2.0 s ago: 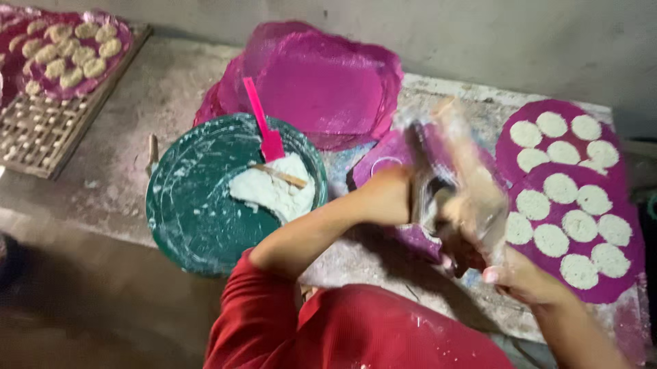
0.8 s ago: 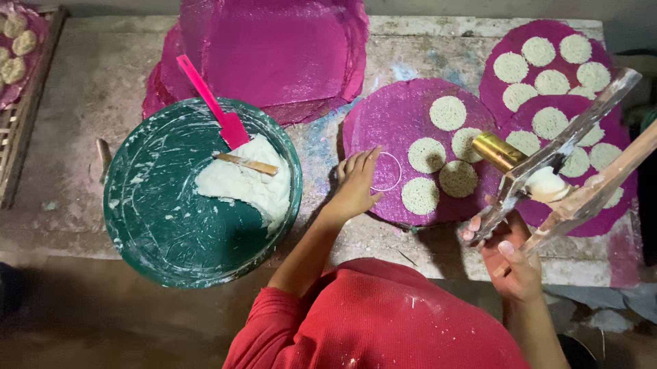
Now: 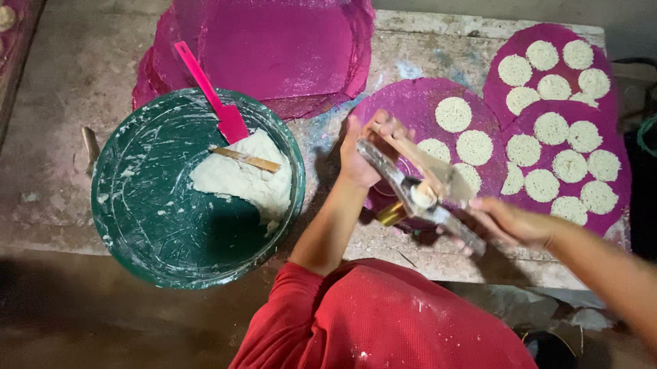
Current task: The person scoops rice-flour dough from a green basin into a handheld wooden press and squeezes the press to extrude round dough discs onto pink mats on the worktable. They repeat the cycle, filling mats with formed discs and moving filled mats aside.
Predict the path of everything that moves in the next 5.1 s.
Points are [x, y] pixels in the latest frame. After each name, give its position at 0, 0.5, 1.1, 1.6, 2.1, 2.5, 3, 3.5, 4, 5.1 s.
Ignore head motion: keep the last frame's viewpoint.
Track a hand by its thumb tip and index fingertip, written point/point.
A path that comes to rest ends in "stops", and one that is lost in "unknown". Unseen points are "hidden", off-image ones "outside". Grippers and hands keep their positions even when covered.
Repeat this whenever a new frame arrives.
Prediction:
wooden dough press with brass nozzle: [426, 190] [397, 162] [400, 150] [406, 145] [425, 149] [529, 149] [546, 166] [571, 177] [592, 184] [522, 159]
thin white ring mold: hidden hidden [389, 173] [389, 173] [389, 173] [394, 170] [394, 171] [397, 125] [379, 146] [392, 157]
left hand: [346, 114]/[376, 127] [324, 107]/[334, 116] [336, 92]/[343, 102] [349, 89]/[356, 99] [367, 121]/[378, 112] [376, 180]/[397, 160] [394, 196]/[396, 142] [393, 122]/[370, 86] [369, 161]/[350, 148] [410, 183]/[400, 118]
right hand: [467, 200]/[451, 232] [426, 172]/[444, 202] [424, 168]/[432, 185] [437, 158]/[449, 185] [445, 174]/[440, 174] [545, 201]/[499, 189] [560, 215]/[517, 196] [580, 226]/[535, 203] [602, 230]/[561, 201] [536, 211]/[497, 204]

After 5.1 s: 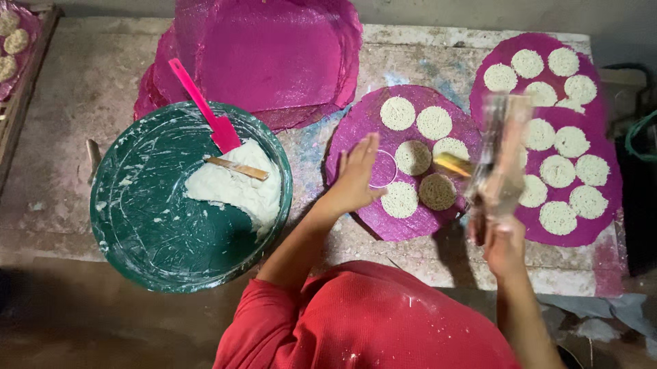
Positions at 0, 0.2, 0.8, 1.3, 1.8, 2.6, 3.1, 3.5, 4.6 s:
wooden dough press with brass nozzle: [495, 169] [421, 169] [370, 157] [396, 151] [402, 138] [164, 317] [134, 203] [62, 242] [62, 233]
flat wooden scoop stick: [237, 168] [237, 168] [237, 168] [237, 168] [237, 168] [237, 168] [237, 168] [206, 152] [241, 236]
left hand: [389, 193]/[376, 131] [394, 156]/[397, 122] [306, 108]/[313, 125] [330, 112]/[349, 115] [355, 177]/[346, 148] [142, 318]/[169, 294] [136, 234]/[149, 224] [81, 244]/[54, 227] [76, 235]/[55, 218]
right hand: [507, 220]/[474, 214] [459, 192]/[440, 216] [393, 164]/[413, 184] [425, 159]/[436, 173] [420, 173]/[427, 156] [206, 331]/[231, 304] [141, 154]/[110, 139] [202, 172]/[199, 157] [204, 248]/[201, 243]

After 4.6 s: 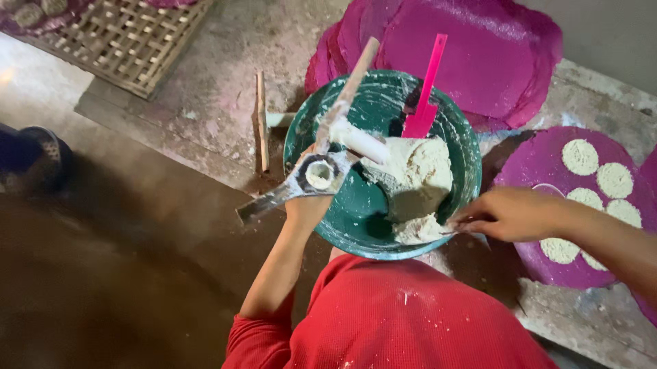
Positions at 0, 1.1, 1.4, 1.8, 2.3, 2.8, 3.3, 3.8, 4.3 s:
wooden dough press with brass nozzle: [328, 164] [367, 161] [379, 154] [368, 131] [376, 116] [457, 145] [638, 309] outside outside
flat wooden scoop stick: [450, 228] [403, 175] [390, 162] [421, 121] [424, 155] [433, 169] [442, 183] stops
left hand: [341, 171]/[328, 148] [381, 183]/[374, 149] [387, 178]/[391, 140] [377, 143]/[364, 108] [393, 134]/[379, 89] [435, 176]/[445, 150] [611, 313]/[612, 291] outside [581, 166]/[588, 146]
right hand: [463, 231]/[441, 223] [469, 196]/[450, 180] [434, 182]/[428, 172] [440, 157]/[433, 132] [433, 161]/[430, 143] [571, 178]/[579, 110] outside outside outside

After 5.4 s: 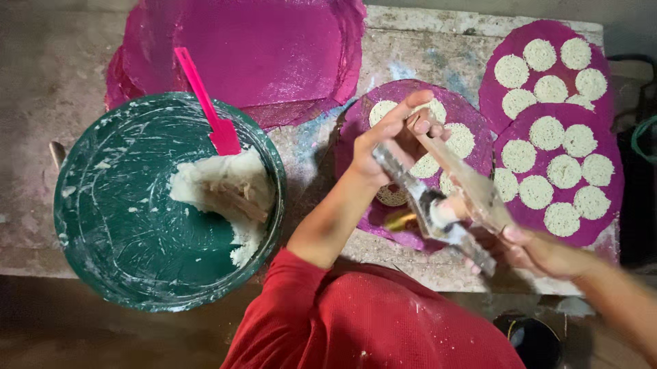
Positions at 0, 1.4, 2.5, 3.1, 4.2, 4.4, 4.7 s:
wooden dough press with brass nozzle: [447, 205] [419, 158] [508, 189] [546, 222] [541, 219] [542, 219] [534, 216]
thin white ring mold: [392, 189] [392, 189] [398, 188] [400, 191] [371, 155] [368, 165] [377, 189]
left hand: [390, 129]/[425, 106] [360, 90]/[373, 95] [401, 180]/[404, 161] [392, 205]/[405, 182] [363, 153]/[324, 121] [348, 194]/[324, 162] [384, 215]/[351, 157]
right hand: [509, 221]/[460, 230] [458, 183]/[454, 213] [530, 234]/[482, 204] [557, 270]/[518, 222] [559, 258]/[522, 227] [563, 256]/[524, 226] [550, 256]/[508, 221]

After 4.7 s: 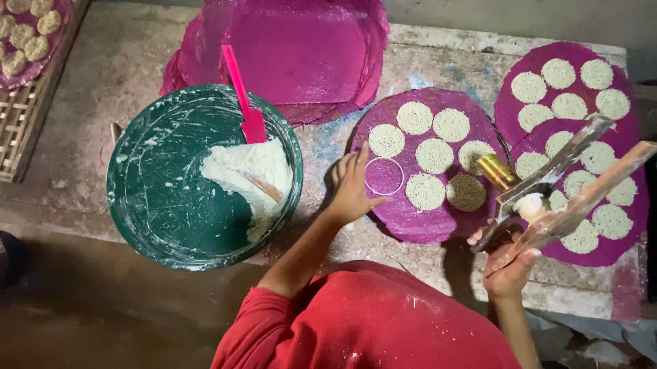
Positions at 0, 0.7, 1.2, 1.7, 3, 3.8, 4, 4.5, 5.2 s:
wooden dough press with brass nozzle: [534, 208] [416, 194] [390, 166] [396, 152] [457, 157] [297, 90] [299, 102] stops
thin white ring mold: [383, 175] [380, 179] [377, 181] [377, 181] [382, 181] [309, 231] stops
pink mat with dough discs: [429, 164] [429, 164] [429, 164] [429, 164] [429, 164] [429, 164] [429, 164] [425, 179] [547, 242]
left hand: [389, 203]/[361, 145] [322, 114]/[370, 114] [306, 117]/[323, 129] [323, 101]/[334, 115] [388, 198]/[366, 153] [321, 248]/[293, 210] [317, 241]/[297, 207] [383, 118]/[363, 98] [516, 163]/[511, 155]
right hand: [547, 245]/[510, 216] [443, 192]/[432, 227] [409, 171]/[426, 203] [415, 162]/[428, 173] [483, 196]/[449, 197] [291, 99]/[307, 95] [313, 114]/[323, 93] [497, 202]/[504, 206] outside

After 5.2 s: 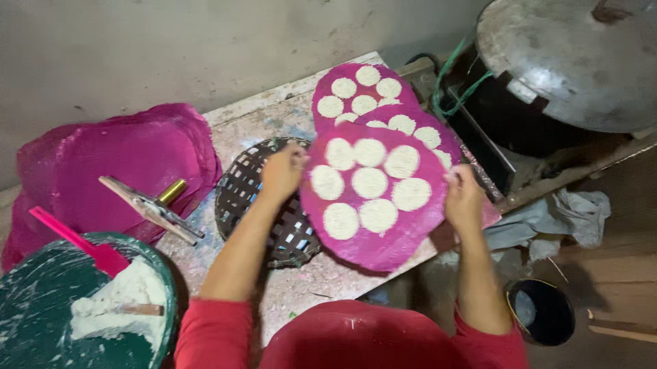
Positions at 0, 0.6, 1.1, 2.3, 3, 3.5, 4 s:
wooden dough press with brass nozzle: [154, 209] [154, 209] [154, 209] [340, 164] [368, 174] [404, 179] [418, 173]
pink mat with dough discs: [374, 195] [422, 188] [398, 183] stops
plain pink mat: [131, 176] [131, 176] [131, 176] [104, 159] [102, 143] [247, 185] [270, 189]
left hand: [310, 156]/[305, 153] [330, 156]/[325, 145] [202, 308]/[199, 287] [117, 161]/[113, 159] [103, 109]/[68, 91] [295, 168]/[295, 144] [334, 166]/[317, 147]
right hand: [446, 169]/[448, 167] [464, 173]/[473, 164] [149, 211]/[148, 188] [317, 209]/[323, 188] [353, 224]/[358, 209] [386, 229]/[392, 209] [403, 223]/[408, 202]

